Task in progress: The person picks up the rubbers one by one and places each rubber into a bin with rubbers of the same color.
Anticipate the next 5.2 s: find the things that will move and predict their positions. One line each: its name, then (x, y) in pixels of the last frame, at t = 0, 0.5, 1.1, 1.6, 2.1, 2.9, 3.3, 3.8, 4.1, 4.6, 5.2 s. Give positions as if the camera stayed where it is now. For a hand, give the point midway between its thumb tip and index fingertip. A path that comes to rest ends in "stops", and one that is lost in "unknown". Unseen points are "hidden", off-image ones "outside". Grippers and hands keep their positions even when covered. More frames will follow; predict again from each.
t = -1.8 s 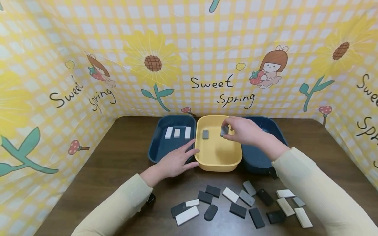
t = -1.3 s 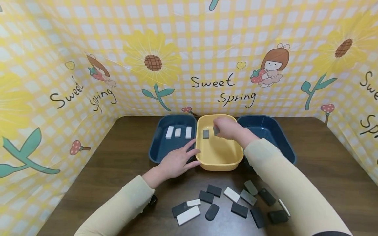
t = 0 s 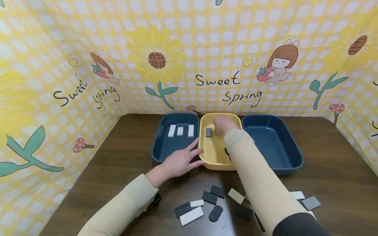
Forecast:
white rectangular rubber: (236, 196) (236, 196) (236, 196) (236, 196) (236, 196) (236, 196) (236, 197) (235, 197) (231, 194) (220, 172) (198, 150)
left hand: (197, 157) (198, 156) (198, 156) (198, 156) (198, 157) (198, 157) (198, 157) (198, 156) (198, 155) (175, 138) (152, 138)
right hand: (212, 131) (213, 131) (215, 123) (216, 120) (221, 150) (228, 197) (228, 197) (227, 197) (222, 194) (211, 174) (191, 151)

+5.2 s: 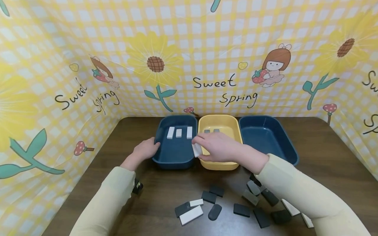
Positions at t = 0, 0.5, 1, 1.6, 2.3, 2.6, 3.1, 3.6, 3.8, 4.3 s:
white rectangular rubber: (197, 150) (179, 140) (170, 146) (168, 145) stops
right hand: (190, 151) (173, 142) (164, 145) (164, 148) (162, 150) (161, 149) (164, 135) (177, 167) (182, 187) (191, 202)

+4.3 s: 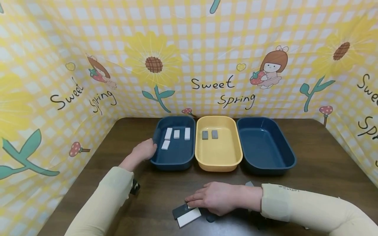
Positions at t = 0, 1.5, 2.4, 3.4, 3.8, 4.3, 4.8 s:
small white rubber: (190, 206) (192, 205) (172, 167) (170, 146) hidden hidden hidden
right hand: (189, 204) (187, 203) (168, 168) (166, 149) (169, 148) (170, 146) (169, 142)

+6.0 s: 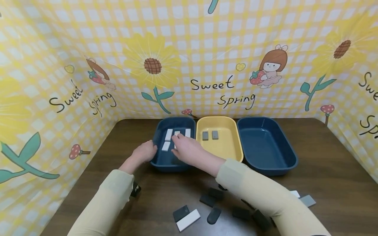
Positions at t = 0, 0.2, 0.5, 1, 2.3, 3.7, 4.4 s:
black rectangular rubber: (216, 194) (216, 194) (216, 194) (216, 194) (215, 193) (247, 132) (246, 131)
left hand: (149, 146) (148, 145) (148, 144) (149, 144) (149, 145) (229, 158) (236, 163)
right hand: (167, 146) (175, 152) (195, 159) (208, 184) (208, 193) (237, 133) (239, 133)

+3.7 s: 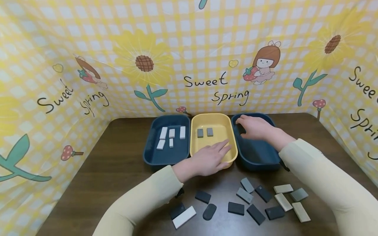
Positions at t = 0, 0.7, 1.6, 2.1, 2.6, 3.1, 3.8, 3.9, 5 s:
black oval rubber: (209, 212) (209, 212) (209, 212) (209, 212) (209, 212) (209, 212) (207, 215) (206, 216) (238, 188)
left hand: (224, 155) (231, 160) (231, 159) stops
right hand: (231, 130) (234, 130) (234, 123) (237, 135) (222, 185) (204, 215) (198, 214) (198, 213) (229, 191)

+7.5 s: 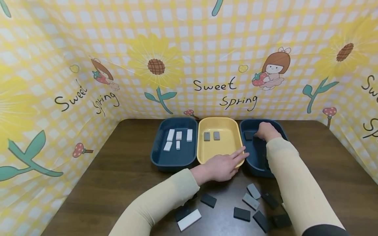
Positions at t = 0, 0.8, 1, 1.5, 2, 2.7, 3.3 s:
right hand: (249, 135) (257, 128) (257, 137) (255, 158) (235, 195) (204, 211) (207, 211)

